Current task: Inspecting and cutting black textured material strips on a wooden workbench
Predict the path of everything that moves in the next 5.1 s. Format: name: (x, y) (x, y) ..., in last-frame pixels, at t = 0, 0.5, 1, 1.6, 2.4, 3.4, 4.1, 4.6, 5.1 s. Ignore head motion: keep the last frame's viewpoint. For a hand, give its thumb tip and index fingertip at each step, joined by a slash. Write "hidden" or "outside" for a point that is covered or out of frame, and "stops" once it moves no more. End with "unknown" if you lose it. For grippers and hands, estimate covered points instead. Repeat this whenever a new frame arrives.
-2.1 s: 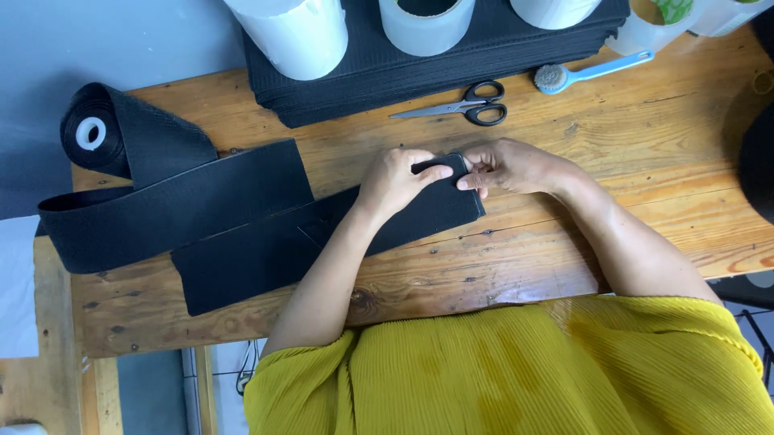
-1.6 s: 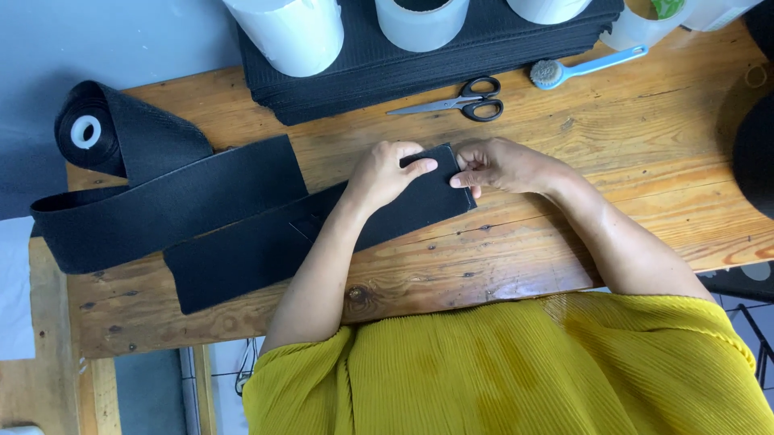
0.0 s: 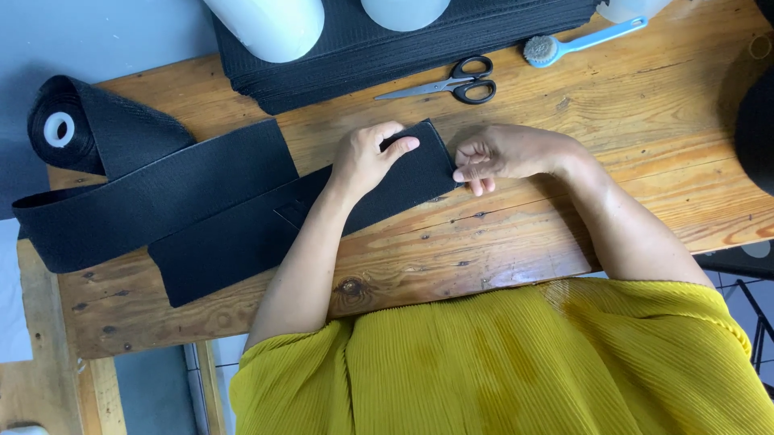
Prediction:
layered black strips with logo cutout: (299, 215) (303, 218) (305, 216) (306, 217) (393, 188) (446, 119) (445, 128) (441, 119) (442, 119)
left hand: (418, 139)/(404, 129) (425, 149)/(413, 139) (430, 152)/(419, 141) (430, 148)/(418, 135) (353, 208)/(337, 190) (283, 166)/(270, 151) (272, 165)/(269, 154) (267, 161)/(261, 156) (267, 162)/(261, 155)
right hand: (455, 182)/(470, 188) (432, 160)/(455, 158) (438, 151)/(464, 160) (440, 153)/(463, 159) (531, 96)/(563, 102) (627, 58)/(626, 58) (629, 69)/(625, 74) (626, 64)/(629, 69) (627, 71)/(627, 73)

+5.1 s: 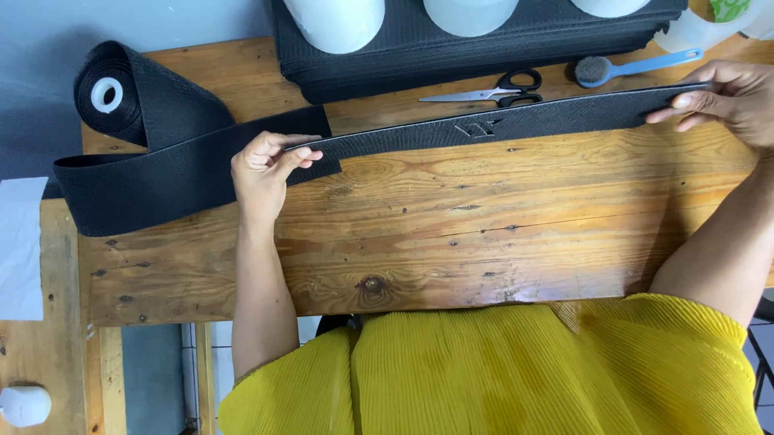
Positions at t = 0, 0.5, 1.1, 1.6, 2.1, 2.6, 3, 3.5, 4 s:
left hand: (309, 148)/(304, 141) (304, 146)/(297, 139) (311, 147)/(293, 153) (315, 148)/(303, 149) (317, 148)/(311, 143) (317, 160)/(310, 136) (317, 161)/(311, 143) (316, 160)/(310, 146) (319, 158)/(310, 159)
right hand: (676, 99)/(676, 100) (676, 99)/(673, 95) (679, 64)/(698, 69) (669, 70)/(672, 72) (643, 85)/(645, 87) (649, 80)/(651, 80) (651, 77)/(658, 83) (651, 75)/(663, 86) (653, 75)/(664, 84)

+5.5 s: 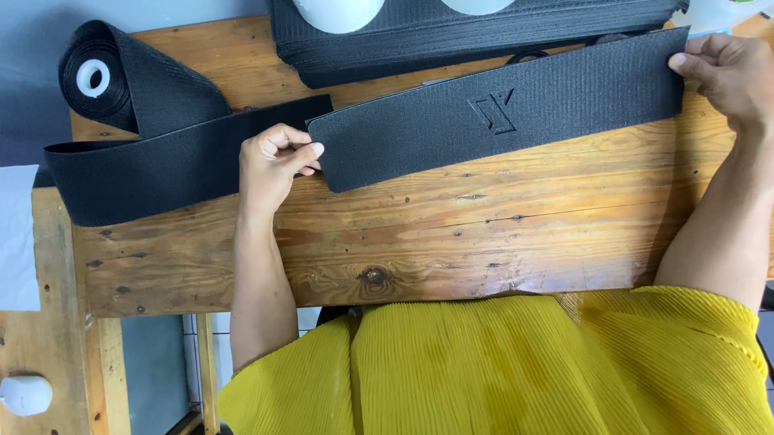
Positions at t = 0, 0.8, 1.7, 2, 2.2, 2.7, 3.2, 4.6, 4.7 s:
layered black strips with logo cutout: (498, 111) (444, 131) (449, 128) (448, 129) (448, 129) (422, 135) (378, 160) (376, 176) (376, 181)
left hand: (322, 147)/(313, 146) (260, 149)/(252, 146) (266, 151)/(260, 149) (266, 150)/(259, 146) (267, 150)/(259, 144) (244, 156)/(236, 149) (209, 184)/(202, 178) (209, 200)/(201, 194) (210, 206)/(201, 200)
right hand: (672, 57)/(675, 52) (626, 98)/(633, 106) (632, 89)/(646, 94) (629, 91)/(643, 96) (628, 92)/(644, 97) (598, 104)/(607, 106) (542, 123)/(552, 127) (537, 138)/(564, 143) (535, 142)/(566, 145)

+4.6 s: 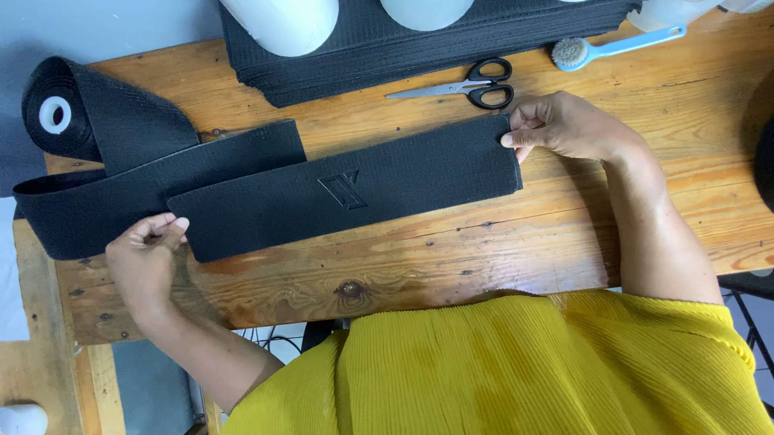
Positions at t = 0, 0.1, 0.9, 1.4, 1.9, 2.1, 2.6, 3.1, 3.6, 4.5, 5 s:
layered black strips with logo cutout: (347, 188) (347, 193) (341, 200) (332, 202) (332, 202) (332, 202) (333, 201) (435, 165) (475, 135) (476, 126) (475, 122)
left hand: (184, 221)/(175, 216) (185, 227)/(177, 221) (160, 227)/(154, 218) (481, 131)/(466, 125) (482, 133)/(472, 132) (481, 132)/(475, 135) (462, 151)/(444, 150) (360, 190)/(312, 172) (305, 177)/(295, 170) (297, 160)/(282, 172) (295, 154)/(282, 160)
right hand: (504, 142)/(529, 145) (501, 145)/(531, 148) (491, 151)/(513, 155) (493, 154)/(482, 149) (489, 147)/(483, 152) (494, 141)/(494, 160) (484, 143)/(490, 150) (603, 87)/(630, 104) (641, 74)/(661, 83) (646, 68)/(666, 77) (648, 61)/(668, 72)

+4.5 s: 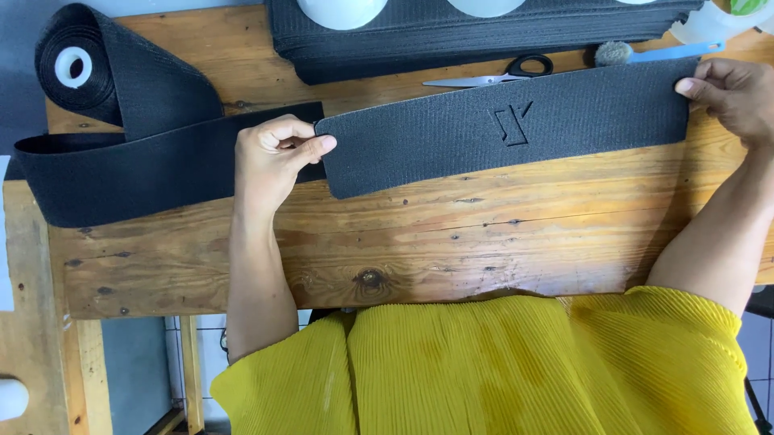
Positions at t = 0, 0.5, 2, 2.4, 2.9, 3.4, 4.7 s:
left hand: (336, 140)/(319, 152) (332, 135)/(318, 140) (330, 137)/(319, 141) (332, 137)/(332, 137) (333, 147)/(332, 143) (337, 152)/(331, 147) (341, 158)/(327, 154)
right hand: (677, 82)/(695, 92) (680, 74)/(699, 87) (679, 73)/(700, 85) (684, 71)/(706, 86) (683, 70)/(702, 82) (684, 66)/(702, 81) (688, 62)/(701, 74)

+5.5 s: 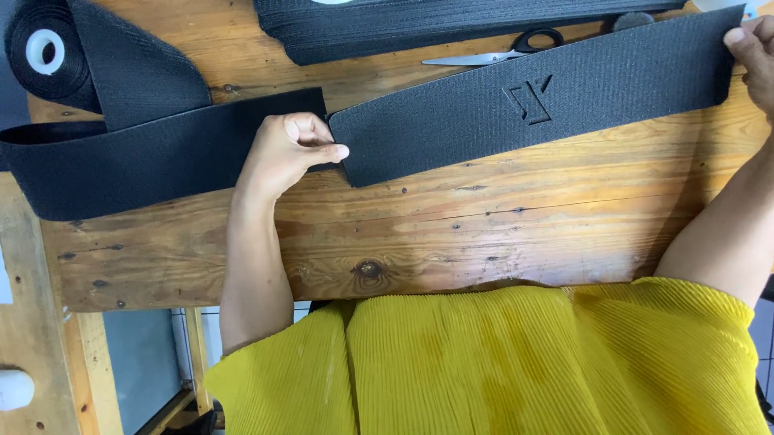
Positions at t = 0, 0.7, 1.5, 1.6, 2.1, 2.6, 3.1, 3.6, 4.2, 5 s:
layered black strips with logo cutout: (535, 98) (537, 98) (542, 96) (542, 97) (539, 96) (531, 95) (408, 140) (365, 178) stops
left hand: (346, 155)/(332, 152) (348, 155)/(338, 156) (352, 154)/(343, 155) (352, 155)/(342, 156) (350, 153)/(341, 154) (342, 151)/(332, 150) (222, 174)/(212, 173) (189, 203)/(177, 195) (190, 203)/(177, 194) (525, 131)/(515, 102)
right hand: (730, 30)/(737, 39) (732, 31)/(734, 36) (743, 20)/(745, 27) (744, 19)/(748, 27) (741, 27)/(745, 37) (739, 28)/(748, 38) (603, 109)/(614, 121) (542, 145)/(562, 156) (538, 144)/(565, 157) (538, 145)/(554, 155)

